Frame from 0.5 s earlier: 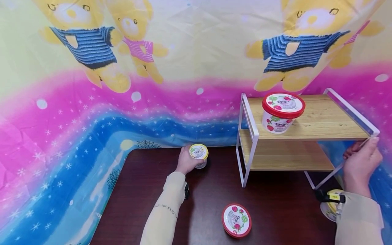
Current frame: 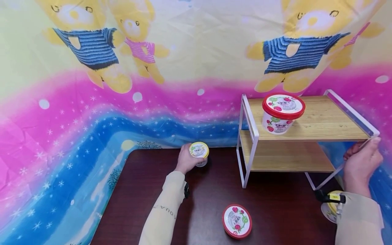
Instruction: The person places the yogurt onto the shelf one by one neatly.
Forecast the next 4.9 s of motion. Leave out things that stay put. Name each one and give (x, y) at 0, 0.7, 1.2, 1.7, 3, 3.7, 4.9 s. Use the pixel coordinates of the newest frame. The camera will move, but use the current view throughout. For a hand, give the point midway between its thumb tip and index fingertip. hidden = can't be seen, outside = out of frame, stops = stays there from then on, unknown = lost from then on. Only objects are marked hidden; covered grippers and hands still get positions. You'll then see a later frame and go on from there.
yogurt cup with yellow lid: (199, 152) (203, 151) (205, 151) (208, 152) (211, 154) (216, 156) (223, 161)
left hand: (201, 152) (204, 150) (206, 150) (209, 151) (212, 153) (218, 155) (226, 159)

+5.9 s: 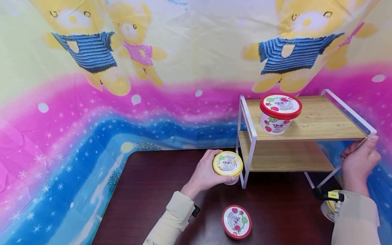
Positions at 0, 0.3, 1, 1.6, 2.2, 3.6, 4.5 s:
yogurt cup with yellow lid: (228, 167) (229, 168) (232, 170) (236, 174) (240, 177) (249, 183) (261, 187)
left hand: (230, 165) (232, 166) (235, 170) (238, 172) (242, 176) (252, 182) (264, 186)

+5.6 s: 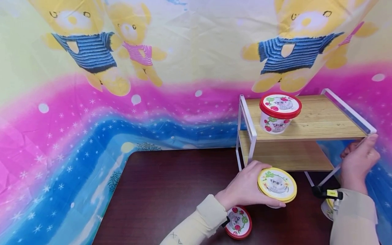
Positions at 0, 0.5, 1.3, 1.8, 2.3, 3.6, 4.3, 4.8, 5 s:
yogurt cup with yellow lid: (277, 186) (282, 183) (282, 175) (284, 169) (282, 163) (280, 152) (276, 149) (274, 149) (273, 152)
left hand: (281, 185) (285, 181) (285, 174) (286, 168) (283, 162) (281, 149) (278, 145) stops

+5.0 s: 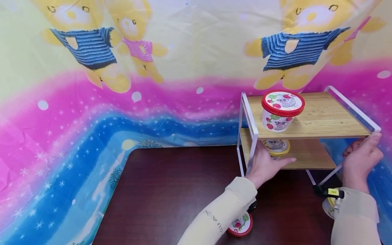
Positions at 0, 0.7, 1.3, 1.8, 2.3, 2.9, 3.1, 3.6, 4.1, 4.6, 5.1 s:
left hand: (281, 142) (284, 144) (290, 153) (291, 161) (286, 165) (268, 163) (263, 160) (257, 152) (257, 137) (258, 133) (260, 137)

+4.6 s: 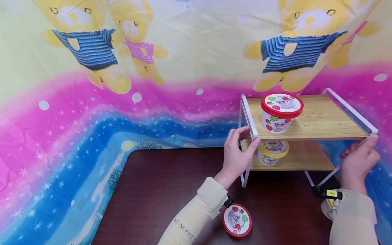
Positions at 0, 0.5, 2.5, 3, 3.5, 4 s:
right hand: (366, 145) (366, 145) (376, 139) (364, 142) (338, 143) (324, 146)

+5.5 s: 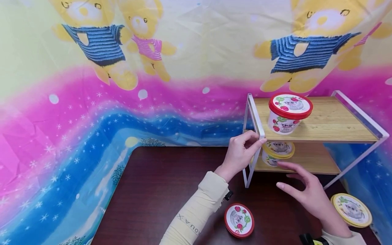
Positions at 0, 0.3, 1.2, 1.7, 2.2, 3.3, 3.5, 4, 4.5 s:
yogurt cup with red lid: (239, 220) (239, 220) (239, 220) (239, 220) (239, 220) (238, 220) (239, 219) (243, 213) (254, 202)
right hand: (283, 173) (271, 182) (251, 201) (242, 211) (238, 217) (238, 220) (239, 219) (243, 212) (253, 200)

